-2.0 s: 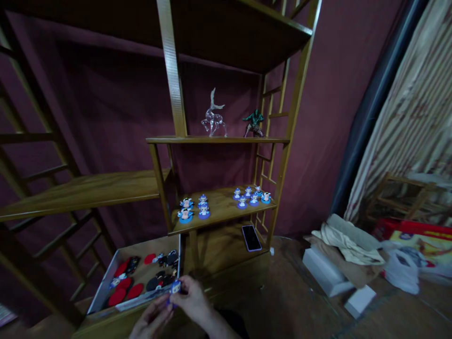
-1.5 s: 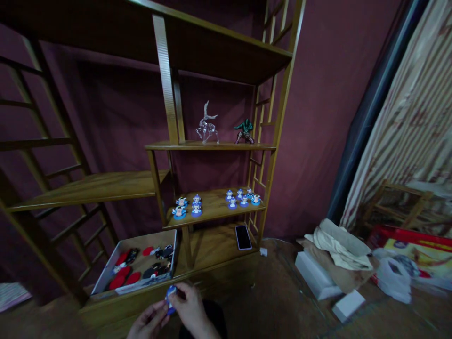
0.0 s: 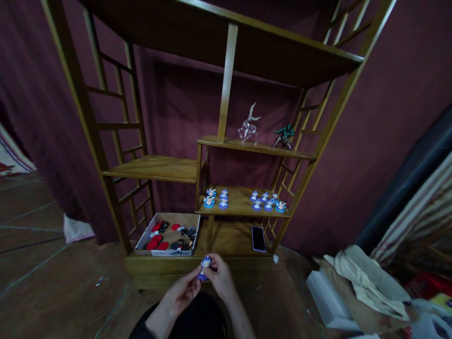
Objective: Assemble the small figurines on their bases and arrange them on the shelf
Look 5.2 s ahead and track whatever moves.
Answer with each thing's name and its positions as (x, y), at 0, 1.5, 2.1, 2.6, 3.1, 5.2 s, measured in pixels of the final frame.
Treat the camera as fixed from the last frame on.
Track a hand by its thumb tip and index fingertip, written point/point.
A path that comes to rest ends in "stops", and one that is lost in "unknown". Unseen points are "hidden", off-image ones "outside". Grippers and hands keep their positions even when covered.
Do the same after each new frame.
small white and blue figurine on purple base: (205, 267) (192, 269) (186, 278) (181, 275) stops
left hand: (201, 270)/(200, 268) (190, 270)/(190, 270) (184, 278)/(184, 274) (179, 274)/(180, 274) (178, 271)/(179, 271) (180, 278)/(178, 275)
right hand: (205, 269)/(205, 258) (198, 265)/(198, 266) (191, 278)/(192, 274) (184, 276)/(186, 274) (184, 274)/(184, 271) unknown

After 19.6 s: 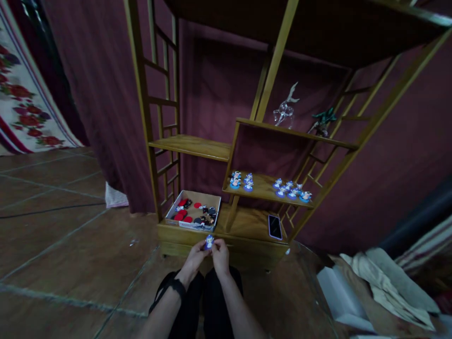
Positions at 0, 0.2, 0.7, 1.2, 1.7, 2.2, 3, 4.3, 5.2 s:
small white and blue figurine on purple base: (209, 243) (210, 241) (215, 241) (216, 240) (216, 241) (232, 234) (263, 180) (264, 186) (266, 186)
right hand: (214, 244)/(212, 243) (216, 243)/(213, 242) (216, 243)/(215, 239) (215, 243)/(216, 239) (214, 242)/(216, 239) (230, 232)/(233, 229) (262, 179)/(265, 178) (263, 190)/(266, 186) (282, 193)/(287, 190)

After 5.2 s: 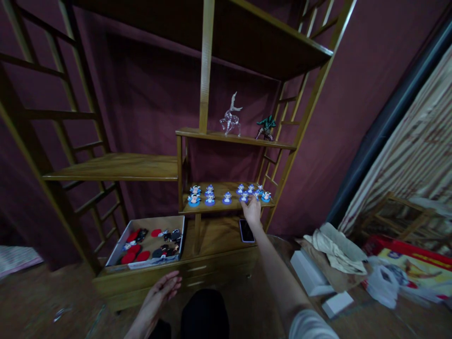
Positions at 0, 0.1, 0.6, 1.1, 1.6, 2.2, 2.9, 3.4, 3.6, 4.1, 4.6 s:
left hand: (178, 279)/(179, 274) (179, 279)/(180, 274) (178, 279)/(178, 274) (178, 279)/(178, 273) (178, 279)/(179, 274) (177, 279)/(178, 274) (175, 279)/(177, 274) (173, 279)/(175, 275) (171, 280)/(173, 276) (148, 274)/(146, 270) (155, 243)/(156, 240)
right hand: (244, 201)/(249, 197) (243, 200)/(247, 196) (241, 201)/(246, 195) (255, 200)/(259, 197) (253, 201)/(258, 197) (243, 208)/(246, 202) (209, 203)/(214, 196) (210, 204)/(214, 197) (211, 205)/(215, 196) (189, 255)/(186, 246) (213, 186)/(212, 183)

